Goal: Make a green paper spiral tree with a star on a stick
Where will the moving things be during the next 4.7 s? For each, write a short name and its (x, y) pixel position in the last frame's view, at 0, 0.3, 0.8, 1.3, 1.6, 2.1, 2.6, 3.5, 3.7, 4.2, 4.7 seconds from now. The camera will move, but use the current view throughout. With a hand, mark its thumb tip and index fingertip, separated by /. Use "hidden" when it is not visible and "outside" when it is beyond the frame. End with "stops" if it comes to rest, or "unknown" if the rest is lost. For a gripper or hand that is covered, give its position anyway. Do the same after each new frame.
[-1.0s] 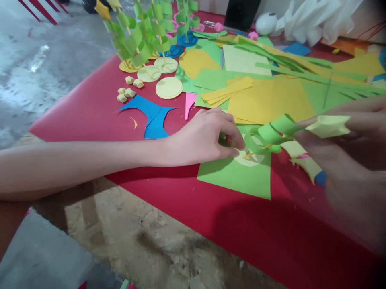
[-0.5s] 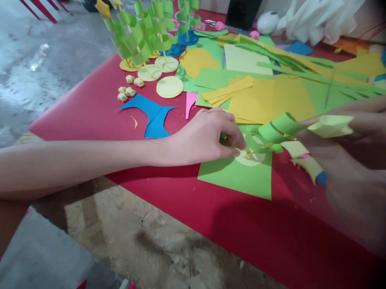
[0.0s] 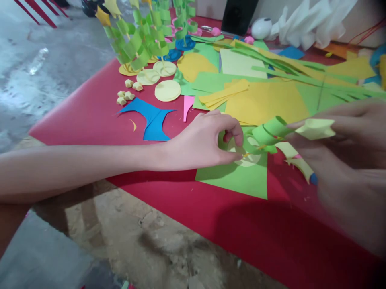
left hand: (238, 153)/(237, 146) (254, 152)/(241, 139) (255, 155)/(250, 140) (255, 154)/(254, 148) (256, 155)/(254, 149) (257, 156)/(253, 148) (253, 157)/(252, 148) (254, 155)/(251, 149) (253, 154)/(250, 148) stops
right hand: (294, 138)/(295, 126) (292, 137)/(290, 129) (293, 136)/(290, 133) (291, 137)/(290, 133) (290, 138)/(289, 132) (291, 137)/(285, 130) (292, 137)/(290, 128) (287, 148)/(287, 146) (276, 151)/(276, 150) (272, 154)/(271, 151) (277, 155)/(276, 156)

